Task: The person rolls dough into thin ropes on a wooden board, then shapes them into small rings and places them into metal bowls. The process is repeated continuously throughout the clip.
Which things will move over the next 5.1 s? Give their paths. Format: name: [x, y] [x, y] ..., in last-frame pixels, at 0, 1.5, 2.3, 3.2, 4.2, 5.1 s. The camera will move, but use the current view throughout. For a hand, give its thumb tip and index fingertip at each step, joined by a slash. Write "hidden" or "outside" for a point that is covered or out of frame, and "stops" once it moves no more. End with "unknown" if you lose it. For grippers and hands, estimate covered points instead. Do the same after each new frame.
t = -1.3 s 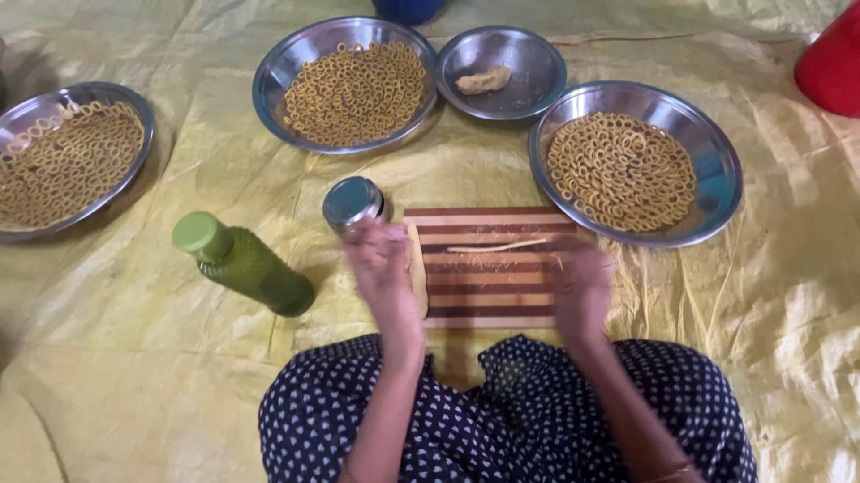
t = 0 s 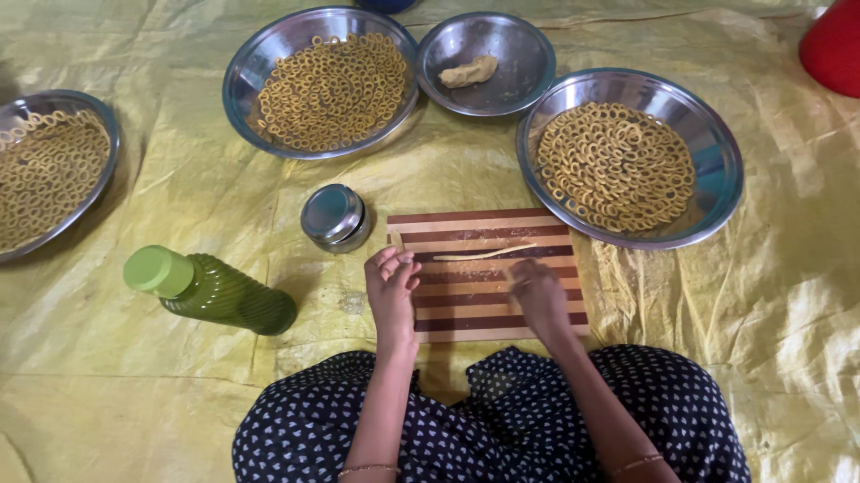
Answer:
thin dough rope: [485, 255] [480, 259] [508, 279] [520, 266] [510, 320] [520, 262]
right hand: [518, 283]/[511, 272] [527, 265]/[521, 249] [541, 280]/[532, 272] [459, 232]/[481, 200] [443, 331]/[467, 298] [465, 221]/[491, 195]

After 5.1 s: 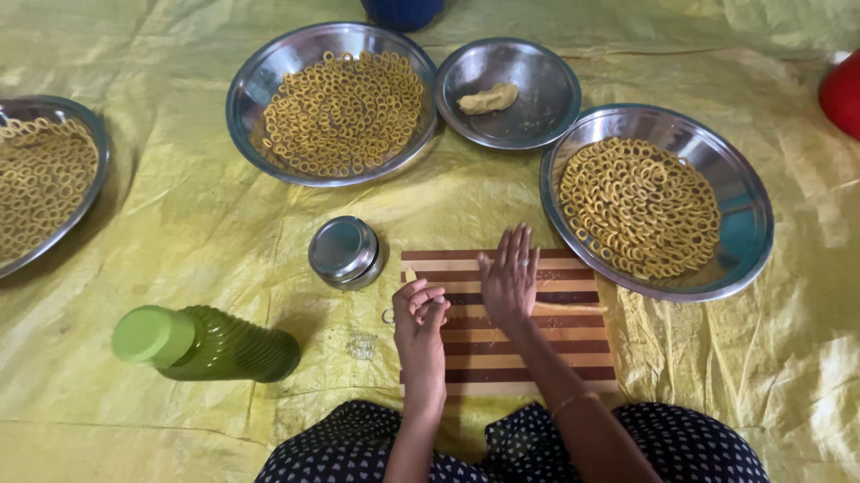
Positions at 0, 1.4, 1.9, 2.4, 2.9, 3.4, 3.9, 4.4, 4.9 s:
thin dough rope: [546, 306] [537, 310] [539, 280] [533, 339] [527, 365] [532, 313] [526, 285] [523, 333] [531, 369]
left hand: [438, 302]/[426, 284] [439, 298]/[426, 280] [438, 293]/[425, 275] [439, 305]/[426, 287] [437, 306]/[426, 292] [440, 294]/[426, 276] [444, 285]/[426, 267] [439, 293]/[425, 277] [434, 305]/[424, 291]
right hand: [483, 254]/[511, 228] [478, 271]/[505, 245] [481, 225]/[511, 197] [466, 328]/[494, 294] [453, 388]/[481, 349] [467, 281]/[485, 249] [465, 235]/[482, 209] [450, 354]/[451, 307] [455, 402]/[463, 354]

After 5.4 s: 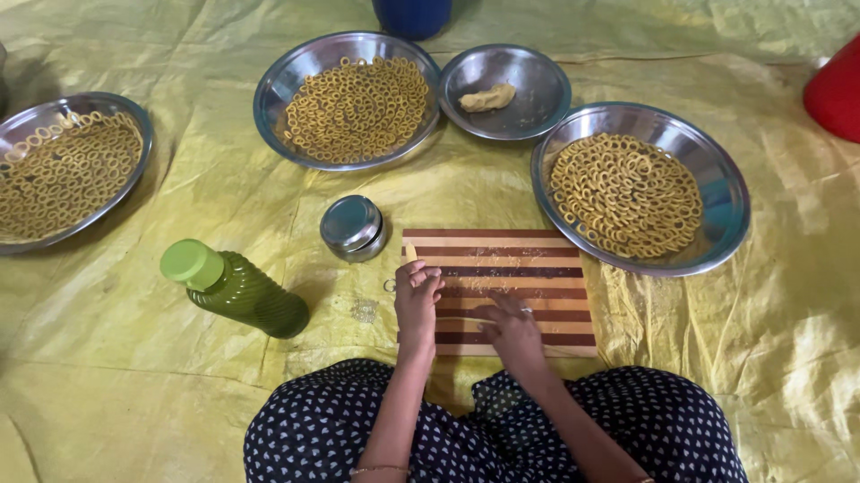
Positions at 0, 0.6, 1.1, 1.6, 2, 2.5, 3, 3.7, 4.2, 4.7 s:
thin dough rope: [494, 322] [503, 322] [514, 310] [506, 318] [510, 326] [512, 326] [477, 304] [482, 306] [480, 301] [477, 300]
left hand: [434, 273]/[425, 263] [454, 311]/[469, 308] [477, 322]/[480, 319] [466, 299]/[470, 297] [469, 306]/[476, 300] [479, 307]/[482, 297] [453, 283]/[461, 286] [468, 286]/[472, 294] [463, 284]/[467, 293] [457, 285]/[464, 289]
right hand: [485, 321]/[479, 311] [488, 303]/[485, 299] [514, 289]/[506, 284] [493, 308]/[488, 299] [491, 310]/[488, 298] [495, 304]/[494, 296] [478, 313]/[476, 303] [487, 303]/[482, 291] stops

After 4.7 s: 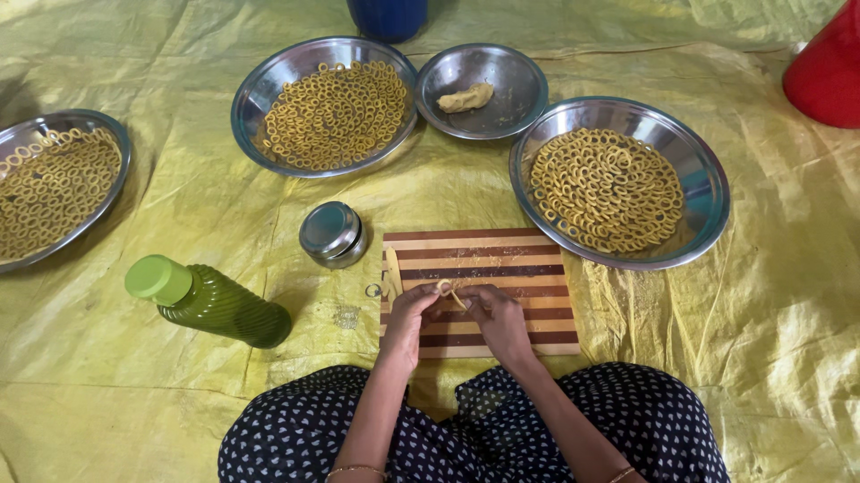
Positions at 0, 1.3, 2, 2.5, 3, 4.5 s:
thin dough rope: [460, 303] [478, 315] [484, 320] [483, 321] [482, 321] [499, 312]
left hand: [439, 289]/[446, 293] [444, 290]/[443, 294] [433, 287]/[439, 290] [433, 289]/[439, 293] [430, 287]/[438, 292] [467, 335]/[481, 328]
right hand: [469, 304]/[461, 292] [463, 298]/[459, 290] [622, 244]/[618, 237] [618, 241]/[612, 234] [625, 235]/[619, 228] [502, 320]/[497, 302]

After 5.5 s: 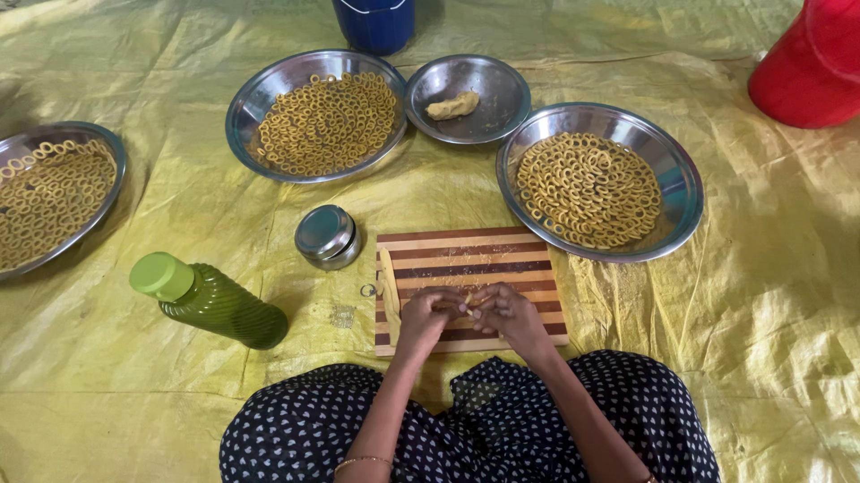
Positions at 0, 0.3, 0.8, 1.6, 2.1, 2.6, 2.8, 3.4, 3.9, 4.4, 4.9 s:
thin dough rope: [492, 322] [497, 330] [494, 328] [470, 322] stops
left hand: [463, 312]/[464, 308] [468, 309]/[467, 301] [469, 314]/[469, 307] [450, 297]/[455, 299] [451, 294]/[450, 300] [435, 281]/[445, 300] [447, 289]/[450, 296] [441, 281]/[443, 302] [442, 285]/[448, 292] [443, 291]/[446, 288] [436, 281]/[448, 293]

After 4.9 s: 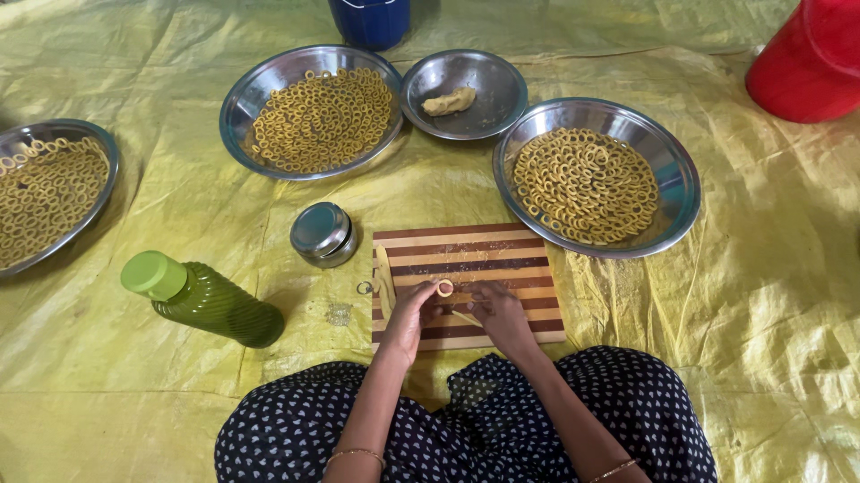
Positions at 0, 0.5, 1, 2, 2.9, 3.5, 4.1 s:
small dough ring: [445, 288] [439, 299] [451, 303] [462, 297] [463, 304] stops
left hand: [435, 279]/[447, 290] [442, 279]/[444, 308] [437, 277]/[456, 303] [458, 296]/[457, 292] [454, 300]/[459, 301] stops

